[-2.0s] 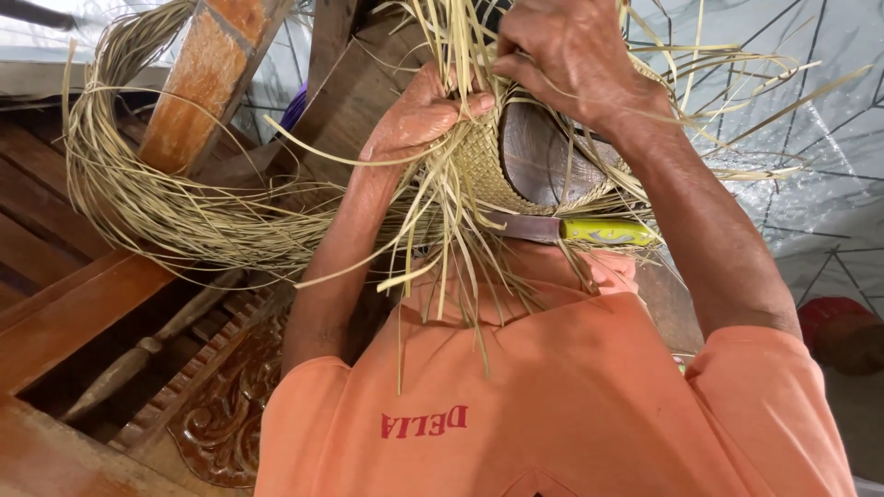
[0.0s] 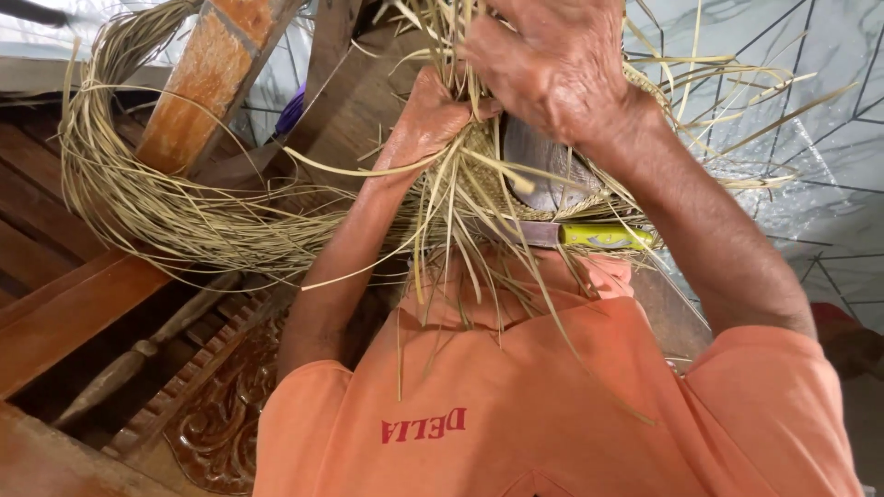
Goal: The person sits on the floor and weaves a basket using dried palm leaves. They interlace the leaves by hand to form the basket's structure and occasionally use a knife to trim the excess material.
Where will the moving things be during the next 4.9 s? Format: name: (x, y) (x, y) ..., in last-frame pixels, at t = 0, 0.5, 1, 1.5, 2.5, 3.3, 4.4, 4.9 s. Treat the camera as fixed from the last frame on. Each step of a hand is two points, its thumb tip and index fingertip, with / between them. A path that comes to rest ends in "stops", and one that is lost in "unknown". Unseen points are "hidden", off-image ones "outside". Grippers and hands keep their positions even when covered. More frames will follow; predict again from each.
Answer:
partly woven palm-leaf basket on a wooden mold: (532, 145) (530, 141) (528, 147) (532, 133) (503, 137) (549, 161) (547, 168) (521, 148)
left hand: (508, 103)/(479, 55) (505, 102)/(501, 92) (508, 103)/(498, 92) (458, 79)/(443, 111) (428, 121)/(428, 113) (477, 136)/(476, 122) (480, 134)/(479, 121) (475, 117)/(480, 124)

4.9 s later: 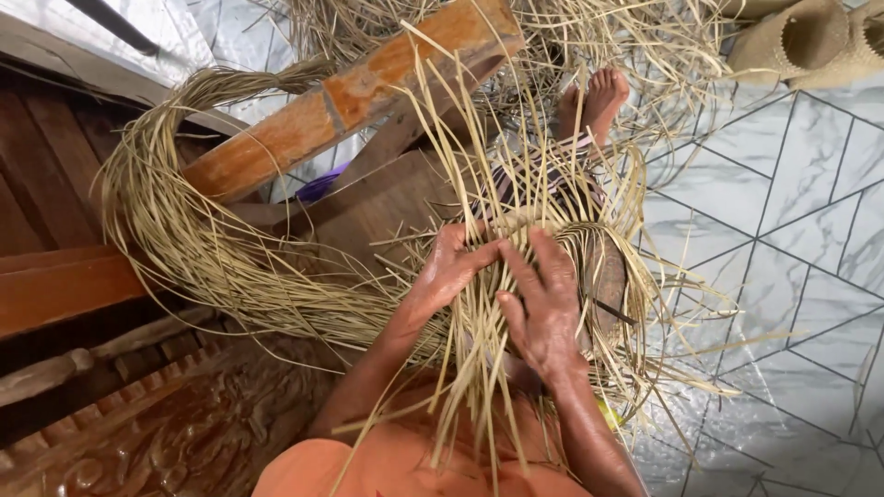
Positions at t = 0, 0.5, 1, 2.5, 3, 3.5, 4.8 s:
partly woven palm-leaf basket on a wooden mold: (550, 276) (547, 272) (546, 273) (548, 277) (550, 286) (540, 357) (553, 314)
knife with a yellow-green handle: (605, 413) (605, 413) (605, 413) (605, 413) (605, 413) (605, 413) outside
left hand: (515, 239)/(515, 247) (495, 228)/(493, 257) (493, 226)/(489, 260) (491, 229)/(495, 256) (497, 238)/(500, 257) (409, 364)/(445, 262) (546, 392)/(575, 365)
right hand: (500, 294)/(510, 240) (487, 283)/(489, 250) (487, 279)/(489, 249) (489, 280)/(489, 249) (500, 301)/(501, 267) (506, 392)/(506, 386) (714, 485)/(692, 474)

